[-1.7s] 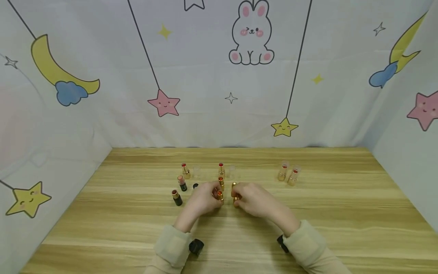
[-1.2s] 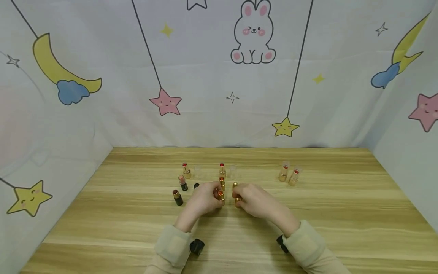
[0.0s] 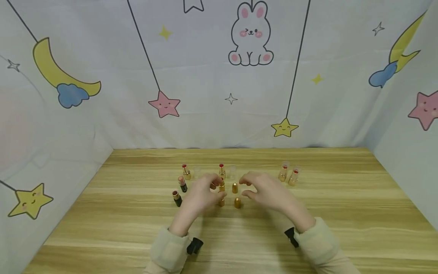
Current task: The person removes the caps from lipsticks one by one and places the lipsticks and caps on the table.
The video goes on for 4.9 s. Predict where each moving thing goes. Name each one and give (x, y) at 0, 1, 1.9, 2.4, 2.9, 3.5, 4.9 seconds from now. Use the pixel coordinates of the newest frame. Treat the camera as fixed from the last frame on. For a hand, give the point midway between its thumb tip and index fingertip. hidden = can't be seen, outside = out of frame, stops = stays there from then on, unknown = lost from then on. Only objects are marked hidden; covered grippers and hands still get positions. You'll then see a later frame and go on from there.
left hand: (221, 188) (253, 175) (276, 170) (276, 170) (279, 171) stops
right hand: (236, 188) (276, 161) (283, 161) (279, 162) (280, 163) (279, 163) (281, 157)

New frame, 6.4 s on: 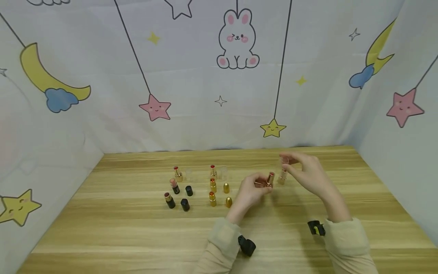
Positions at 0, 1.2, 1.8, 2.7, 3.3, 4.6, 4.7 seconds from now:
red lipstick with shiny base: (270, 180) (228, 215) (214, 218) stops
clear lipstick cap: (285, 161) (252, 206) (233, 215) (231, 216) stops
left hand: (266, 184) (227, 218) (212, 220) (210, 220) (215, 210) (265, 180) (270, 176)
right hand: (276, 160) (245, 209) (227, 217) (224, 216) (236, 204) (278, 166) (281, 165)

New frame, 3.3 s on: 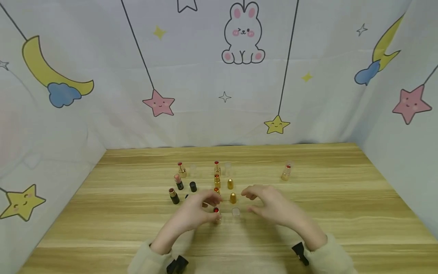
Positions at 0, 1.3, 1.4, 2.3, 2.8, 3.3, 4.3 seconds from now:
left hand: (220, 206) (271, 177) (275, 173) (280, 167) (283, 170) stops
right hand: (241, 200) (283, 162) (286, 161) (285, 158) (282, 159) (280, 161) (282, 163)

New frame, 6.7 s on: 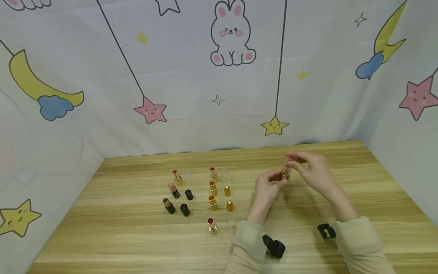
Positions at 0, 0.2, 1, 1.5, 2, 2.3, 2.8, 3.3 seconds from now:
red lipstick with shiny base: (286, 173) (286, 174) (281, 173) (277, 173) (273, 176) (273, 177) stops
clear lipstick cap: (289, 162) (290, 161) (295, 156) (297, 161) (291, 168) (288, 173) (287, 175) (287, 177)
left hand: (281, 174) (282, 175) (277, 173) (274, 172) (270, 173) (269, 175) stops
right hand: (280, 158) (282, 157) (286, 155) (285, 160) (281, 168) (279, 172) (278, 176) (279, 177)

